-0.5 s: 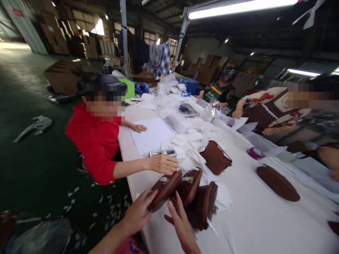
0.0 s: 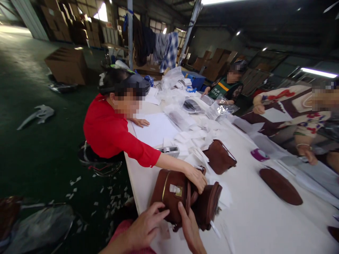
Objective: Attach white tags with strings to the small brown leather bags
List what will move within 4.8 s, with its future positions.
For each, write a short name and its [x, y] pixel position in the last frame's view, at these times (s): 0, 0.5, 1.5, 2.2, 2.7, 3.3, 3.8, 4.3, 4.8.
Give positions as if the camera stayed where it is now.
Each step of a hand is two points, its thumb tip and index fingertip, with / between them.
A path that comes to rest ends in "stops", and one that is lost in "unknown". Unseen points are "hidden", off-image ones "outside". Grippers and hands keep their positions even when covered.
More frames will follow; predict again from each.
small brown leather bag with gold clasp: [169, 196] [169, 211] [186, 224] [192, 242] [190, 237] [190, 237] [198, 250] [193, 247] [193, 243]
left hand: [153, 230]/[169, 211] [152, 221]/[156, 200] [192, 227]/[203, 224] [188, 233]/[198, 222] outside outside [185, 224]/[187, 224] [184, 225]/[186, 224] [188, 223]/[188, 222]
right hand: [180, 202]/[177, 198] [183, 213]/[177, 204] [203, 248]/[200, 240] outside outside outside outside outside outside

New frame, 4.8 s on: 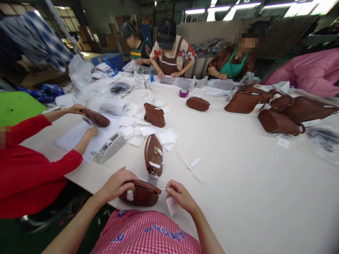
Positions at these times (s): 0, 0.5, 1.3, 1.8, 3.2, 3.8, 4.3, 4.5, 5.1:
small brown leather bag with gold clasp: [139, 193] [138, 188] [130, 185] stops
white paper tag with string: [172, 205] [177, 208] [177, 195] [175, 193] [171, 191] [170, 194] [167, 200] [167, 200] [165, 191]
left hand: [134, 185]/[137, 183] [136, 185]/[151, 183] [166, 193]/[166, 195] [166, 188]/[165, 192] [168, 193]/[173, 190] [168, 189]/[168, 192] stops
right hand: [166, 189]/[167, 192] [174, 204]/[172, 196] [175, 193]/[174, 195] [172, 193]/[170, 194] [173, 187]/[173, 193] [172, 185]/[172, 192] [172, 185]/[172, 193] [172, 185]/[172, 192] [173, 185]/[171, 198]

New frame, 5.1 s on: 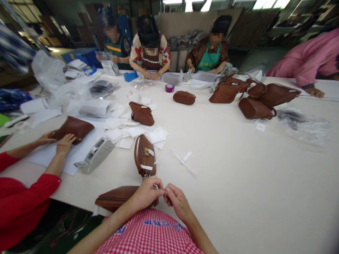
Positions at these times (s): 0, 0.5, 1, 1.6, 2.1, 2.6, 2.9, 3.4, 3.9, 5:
small brown leather bag with gold clasp: [120, 199] [120, 199] [120, 199] [120, 199] [126, 197] [128, 198] [128, 200] [151, 196] [172, 184] [176, 166]
white paper tag with string: [160, 194] hidden hidden [158, 187] [163, 191] [166, 185] [169, 183] [182, 189] [218, 208] [217, 208]
left hand: [163, 193]/[161, 193] [162, 191]/[157, 189] [163, 183]/[156, 187] [158, 181]/[157, 183] [144, 205]/[146, 196] [145, 201]/[148, 193] [145, 191]/[145, 188] [153, 173]/[154, 172] [162, 163]/[161, 148] [206, 198]/[203, 196]
right hand: [167, 187]/[167, 199] [162, 184]/[163, 195] [169, 180]/[167, 190] [157, 194]/[155, 184] [165, 194]/[156, 186] [169, 187]/[164, 188] [173, 188]/[171, 179] [185, 188]/[187, 196] [226, 213]/[218, 213] [227, 209]/[215, 209]

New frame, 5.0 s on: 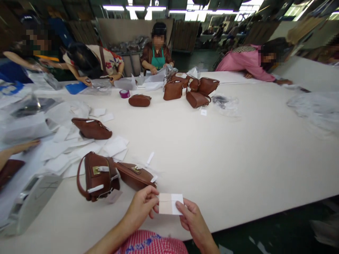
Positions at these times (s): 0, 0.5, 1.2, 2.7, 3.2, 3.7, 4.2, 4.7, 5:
white paper tag with string: [171, 204] [166, 203] [167, 200] [162, 189] [162, 187] [162, 186] [163, 184] stops
left hand: [159, 200]/[159, 198] [152, 200]/[154, 206] [165, 199]/[164, 205] [152, 183]/[159, 183] stops
right hand: [177, 201]/[172, 205] [178, 204]/[172, 204] [166, 198]/[158, 194] [160, 187]/[158, 195] [161, 186]/[157, 193] [159, 184]/[155, 191] [157, 181]/[156, 188] [159, 182]/[157, 186] [160, 183]/[159, 186]

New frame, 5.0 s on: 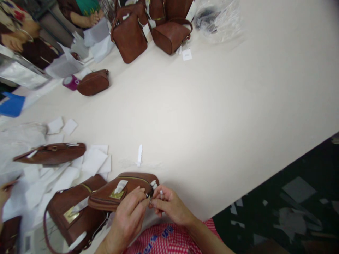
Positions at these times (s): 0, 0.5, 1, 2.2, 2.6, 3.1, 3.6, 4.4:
small brown leather bag with gold clasp: [123, 191] [124, 192] [123, 192] [123, 203] stops
white paper tag with string: [161, 195] [157, 188] [153, 187] hidden [163, 225] [158, 216] [161, 216] [163, 216]
left hand: [142, 203]/[151, 203] [143, 204]/[152, 203] [144, 205]/[153, 204] [154, 213]/[162, 210] [161, 224]/[165, 229] [158, 228]/[159, 228] [159, 221]/[162, 226] [157, 220]/[158, 229]
right hand: [152, 202]/[155, 199] [148, 193]/[149, 191] [145, 191]/[148, 190] [158, 206]/[156, 196] [155, 207]/[149, 194] [163, 209]/[157, 204] [160, 214]/[163, 202] [161, 214]/[167, 204]

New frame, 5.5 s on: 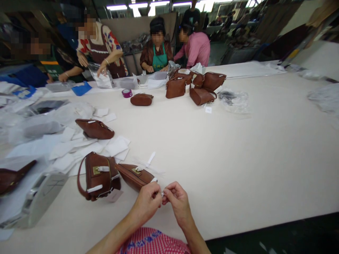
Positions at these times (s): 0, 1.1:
left hand: [160, 193]/[158, 200] [160, 197]/[166, 204]

